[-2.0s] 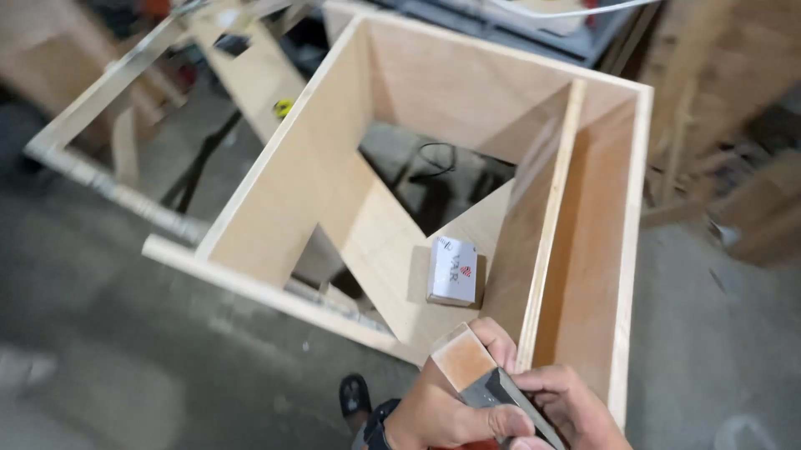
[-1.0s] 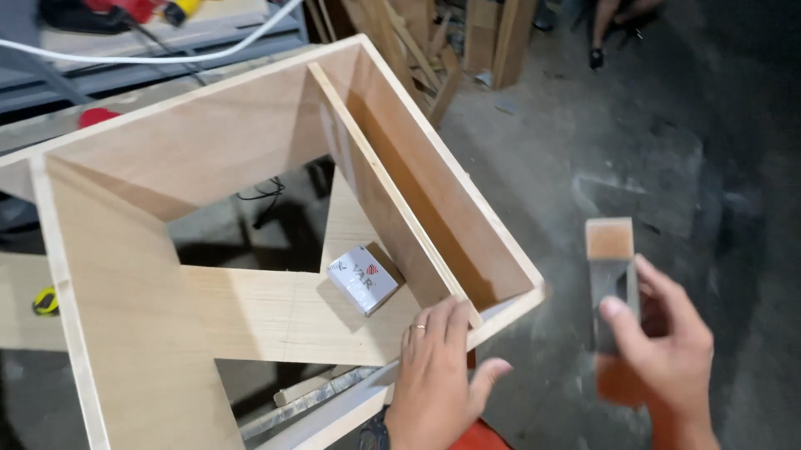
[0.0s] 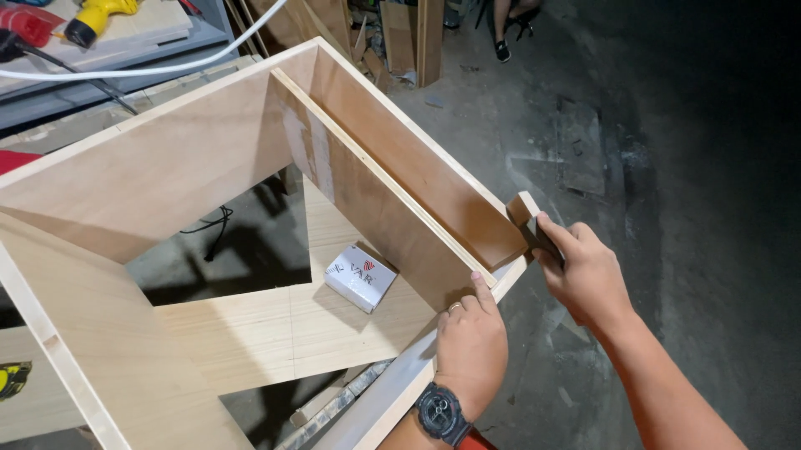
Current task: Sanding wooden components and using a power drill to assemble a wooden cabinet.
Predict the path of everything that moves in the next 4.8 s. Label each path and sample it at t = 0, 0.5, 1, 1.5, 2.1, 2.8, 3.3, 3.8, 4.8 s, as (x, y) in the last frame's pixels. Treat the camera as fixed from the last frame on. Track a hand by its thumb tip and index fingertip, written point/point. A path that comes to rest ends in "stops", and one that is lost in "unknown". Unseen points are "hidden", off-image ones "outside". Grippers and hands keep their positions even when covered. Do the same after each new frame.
wooden sanding block wrapped in gray sandpaper: (541, 243) (531, 225) (560, 249) (545, 294) (551, 292) (564, 288) (554, 289) (567, 307) (551, 245)
left hand: (477, 321)/(474, 275) (474, 324)/(474, 274) (506, 320)/(482, 275) (532, 294)/(529, 283) (543, 289)/(532, 278) (541, 287)/(537, 258) (552, 291)/(556, 282) (569, 293)/(568, 287) (506, 294)/(511, 263)
right hand: (541, 255)/(540, 218) (535, 238)/(533, 206) (552, 247)/(553, 212) (568, 275)/(543, 254) (570, 277)/(543, 254) (627, 299)/(565, 270) (563, 302)/(543, 275) (585, 305)/(550, 290) (546, 258)/(548, 228)

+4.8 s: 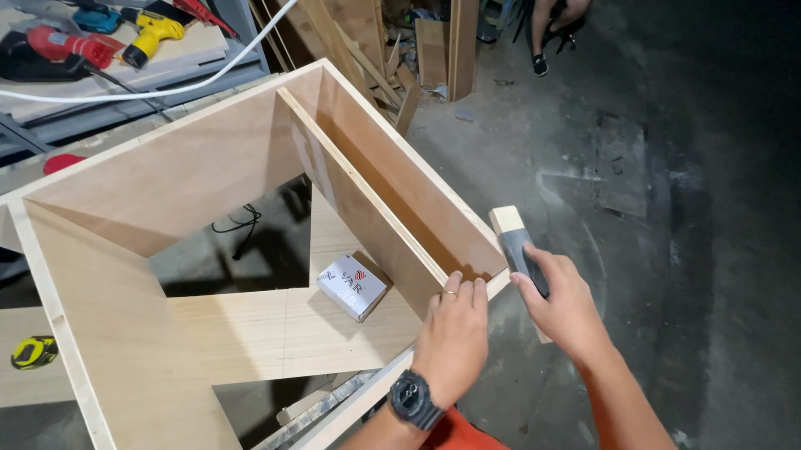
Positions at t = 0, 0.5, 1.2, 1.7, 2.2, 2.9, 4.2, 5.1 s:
wooden sanding block wrapped in gray sandpaper: (524, 266) (527, 266) (513, 238) (521, 263) (519, 249) (522, 266) (516, 246) (499, 218)
left hand: (470, 313)/(479, 282) (475, 314)/(476, 277) (471, 314)/(476, 277) (472, 312)/(477, 275) (473, 315)/(481, 279) (468, 313)/(480, 279) (410, 208)/(418, 197) (400, 211)/(419, 198)
right hand: (517, 279)/(526, 248) (515, 285)/(522, 253) (506, 251)/(508, 228) (511, 278)/(518, 249) (508, 261)/(514, 237) (510, 282)/(517, 254) (507, 263)/(510, 239) (494, 232)/(495, 212)

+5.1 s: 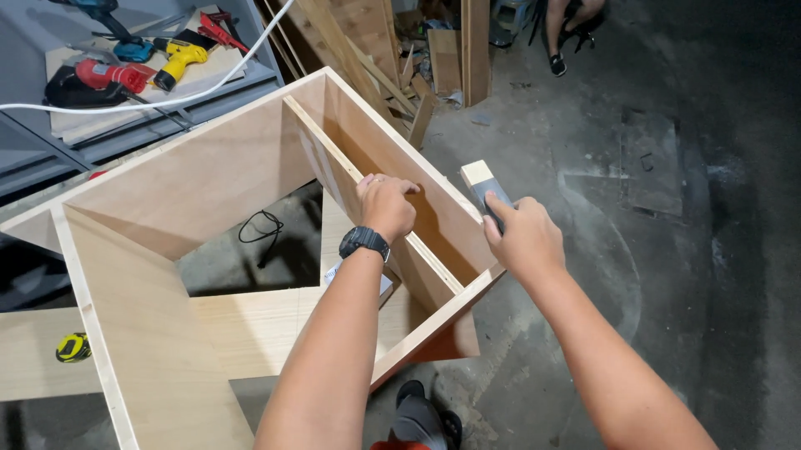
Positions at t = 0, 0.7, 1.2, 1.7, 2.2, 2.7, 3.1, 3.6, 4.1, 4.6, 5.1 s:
wooden sanding block wrapped in gray sandpaper: (494, 207) (507, 230) (488, 213) (477, 201) (552, 238) (563, 258) (582, 274) (579, 272) (576, 276) (533, 238) (509, 234)
left hand: (398, 208)/(418, 195) (399, 208)/(419, 194) (398, 209)/(418, 195) (395, 206)/(417, 192) (400, 204)/(419, 191) (564, 248)/(554, 241) (589, 259)/(579, 250) (585, 247)/(561, 258) (584, 256)/(552, 266) (503, 198)/(493, 205) (464, 208)/(470, 192)
right hand: (489, 222)/(490, 202) (505, 250)/(502, 229) (484, 231)/(482, 211) (475, 208)/(475, 186) (563, 227)/(543, 212) (582, 256)/(552, 228) (586, 280)/(571, 237) (593, 272)/(581, 237) (580, 282)/(578, 241) (527, 253)/(532, 215) (504, 257)/(503, 225)

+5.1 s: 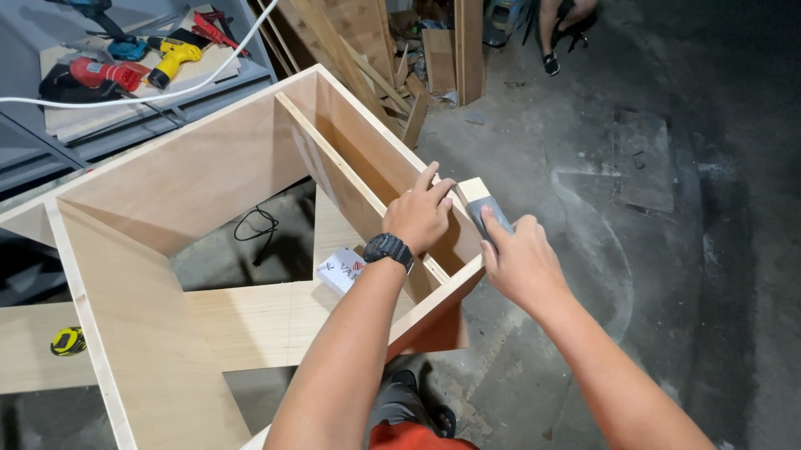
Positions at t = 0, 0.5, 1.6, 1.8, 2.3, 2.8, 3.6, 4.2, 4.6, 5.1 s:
wooden sanding block wrapped in gray sandpaper: (492, 224) (487, 220) (495, 226) (477, 205) (490, 219) (498, 229) (486, 216) (493, 226) (494, 227) (481, 213)
left hand: (449, 199)/(455, 183) (429, 203)/(417, 154) (426, 207)/(423, 156) (426, 208)/(425, 158) (426, 212)/(427, 159) (429, 215)/(429, 160) (428, 216)/(430, 159) (428, 218)/(428, 160) (426, 218)/(427, 158) (426, 224)/(419, 163)
right hand: (487, 246)/(486, 215) (482, 246)/(481, 215) (492, 251)/(489, 226) (471, 224)/(468, 200) (486, 240)/(483, 215) (497, 256)/(492, 231) (480, 238)/(479, 210) (490, 253)/(488, 224) (494, 256)/(489, 227) (476, 235)/(474, 207)

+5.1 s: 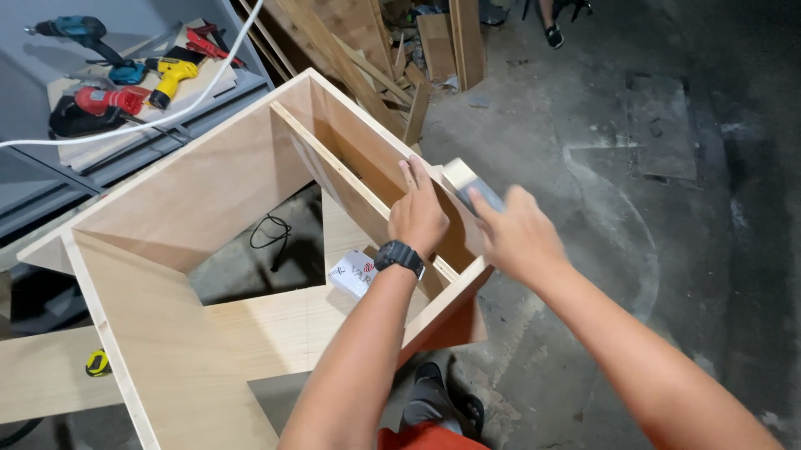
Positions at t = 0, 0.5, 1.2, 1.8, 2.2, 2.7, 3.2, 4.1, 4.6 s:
wooden sanding block wrapped in gray sandpaper: (482, 201) (467, 188) (476, 197) (501, 223) (498, 221) (479, 201) (476, 196) (501, 222) (490, 205)
right hand: (478, 224)/(474, 196) (465, 208)/(461, 185) (473, 218)/(470, 194) (504, 248)/(494, 221) (501, 248)/(492, 220) (479, 223)/(474, 198) (475, 219)/(468, 192) (507, 249)/(496, 222) (488, 225)/(482, 201)

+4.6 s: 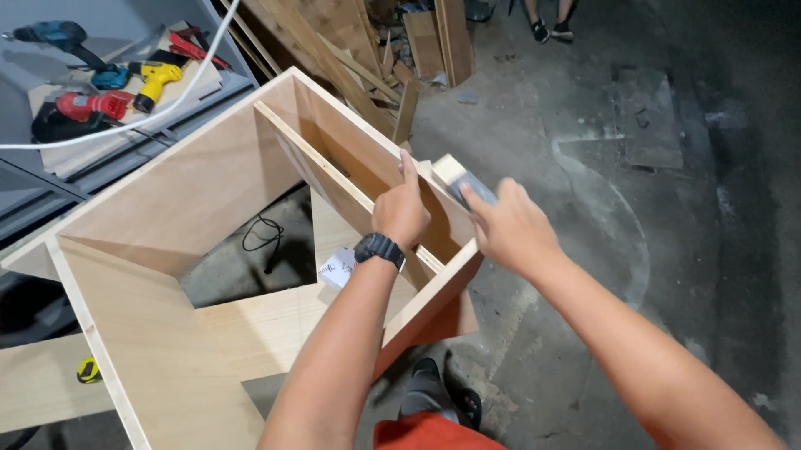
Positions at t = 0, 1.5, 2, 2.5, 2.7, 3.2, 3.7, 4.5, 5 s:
wooden sanding block wrapped in gray sandpaper: (474, 196) (482, 198) (520, 176) (526, 214) (523, 221) (486, 203) (502, 219) (552, 259) (545, 227)
left hand: (412, 213)/(403, 152) (408, 210)/(404, 155) (409, 211)/(403, 155) (413, 208)/(400, 155) (404, 205)/(390, 150) (398, 200)/(387, 146) (401, 200)/(392, 146) (430, 193)/(419, 190) (475, 222)/(462, 251)
right hand: (473, 216)/(466, 192) (484, 223)/(477, 196) (522, 195)/(516, 171) (533, 236)/(524, 209) (531, 246)/(520, 218) (491, 228)/(479, 202) (511, 243)/(493, 214) (564, 265)/(556, 241) (552, 232)/(545, 208)

